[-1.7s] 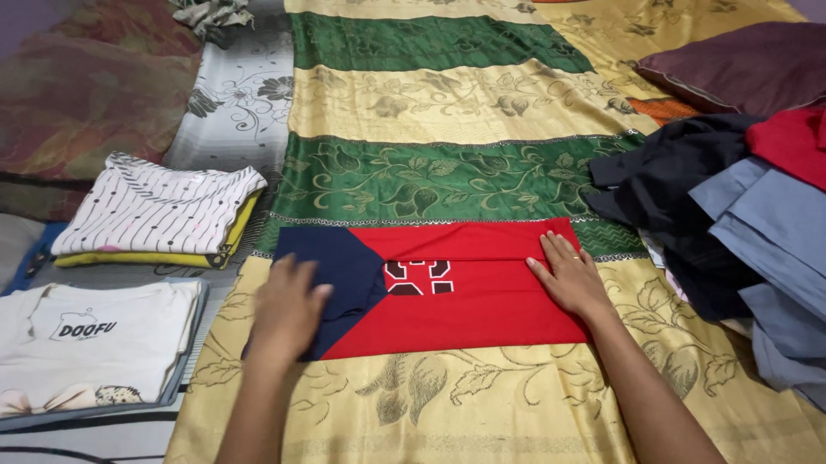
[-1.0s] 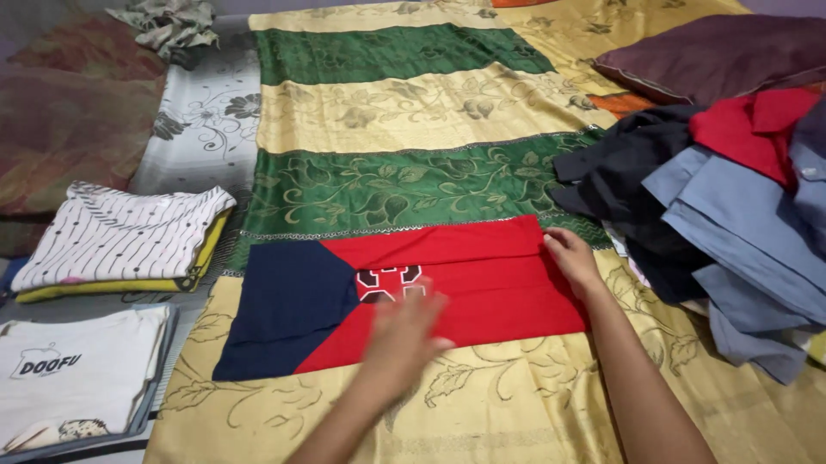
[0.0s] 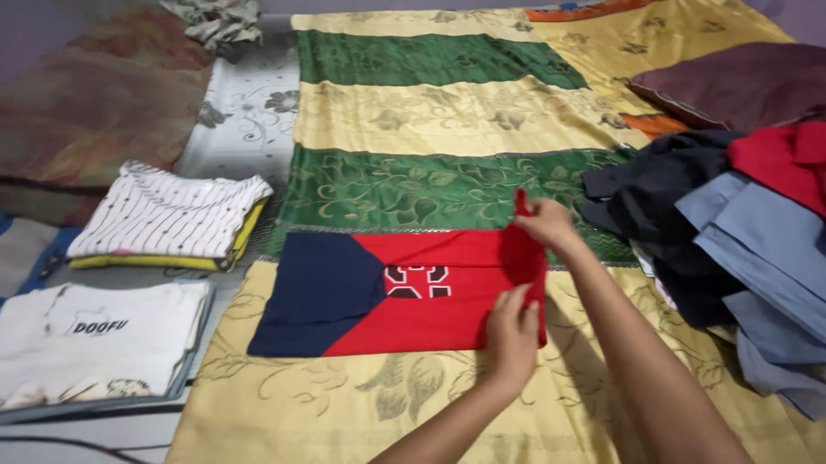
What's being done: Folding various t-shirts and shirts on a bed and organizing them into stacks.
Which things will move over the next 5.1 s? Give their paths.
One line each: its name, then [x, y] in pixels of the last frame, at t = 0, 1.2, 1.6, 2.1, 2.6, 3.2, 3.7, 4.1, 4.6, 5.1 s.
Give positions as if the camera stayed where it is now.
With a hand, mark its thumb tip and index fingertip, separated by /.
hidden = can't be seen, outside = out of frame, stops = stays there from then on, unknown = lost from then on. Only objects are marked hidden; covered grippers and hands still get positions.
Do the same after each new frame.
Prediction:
red and navy t-shirt: [407, 291] [373, 296] [377, 289] [380, 289] [376, 288] [378, 286] [379, 289] stops
left hand: [535, 308]/[531, 284] [402, 349]/[381, 327] [455, 344]/[463, 329] [479, 348]/[482, 344] [427, 310]/[410, 312] [407, 322]/[397, 312] [403, 320]/[401, 313] [402, 324]/[404, 305] [487, 356]/[503, 338] [499, 358]/[504, 348]
right hand: [516, 222]/[526, 221] [452, 250]/[450, 233] [472, 223]/[468, 222] [470, 221]/[473, 223] [438, 224]/[440, 218] [425, 236]/[408, 222] [451, 230]/[455, 221] [463, 219]/[470, 223] [465, 222]/[470, 228] [462, 229]/[473, 232]

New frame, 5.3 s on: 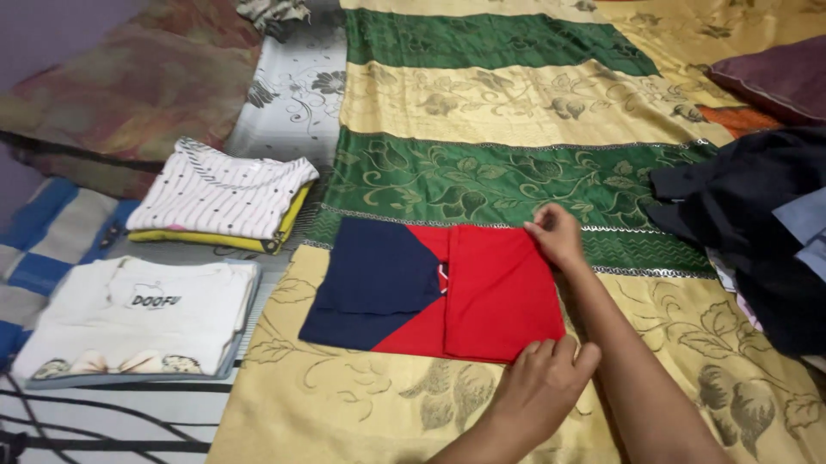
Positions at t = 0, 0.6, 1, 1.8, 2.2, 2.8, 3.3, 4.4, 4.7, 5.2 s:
red and navy t-shirt: [435, 290] [400, 265] [383, 273] [371, 263] [375, 266] [458, 232] [429, 314] [437, 321] [398, 291] [182, 274]
left hand: [570, 371]/[579, 360] [378, 301]/[369, 291] [300, 310]/[288, 301] [339, 298]/[325, 285] [390, 315]/[357, 284] [417, 267]/[434, 248] [350, 289]/[353, 291] [365, 296]/[358, 293] [312, 270]/[311, 261] [72, 267]/[65, 261]
right hand: [526, 222]/[538, 221] [440, 140]/[437, 142] [359, 180]/[362, 182] [377, 288]/[386, 254] [410, 255]/[426, 254] [448, 232]/[446, 189] [411, 401]/[419, 336] [484, 345]/[508, 293] [445, 328]/[454, 266] [235, 305]/[238, 236]

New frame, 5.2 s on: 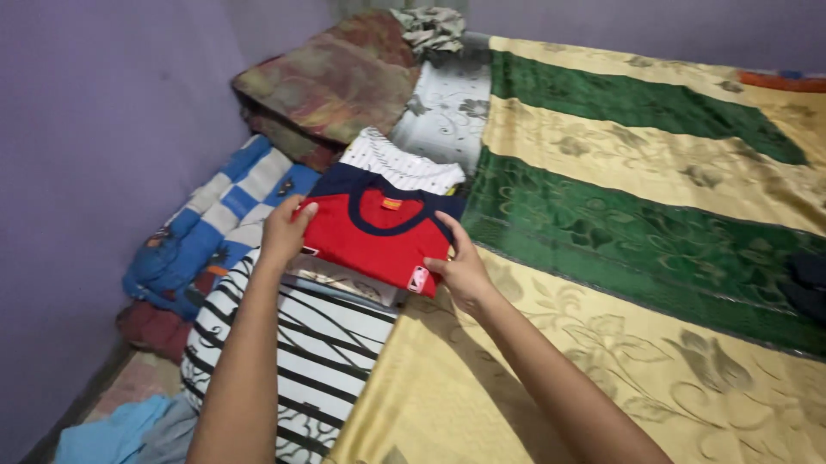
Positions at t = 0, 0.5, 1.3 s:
red and navy t-shirt: [377, 232] [338, 239] [352, 236]
left hand: [314, 206]/[307, 201] [275, 222]/[274, 227] [277, 219]/[270, 226]
right hand: [424, 263]/[437, 213] [377, 264]/[392, 227] [397, 285]/[416, 245]

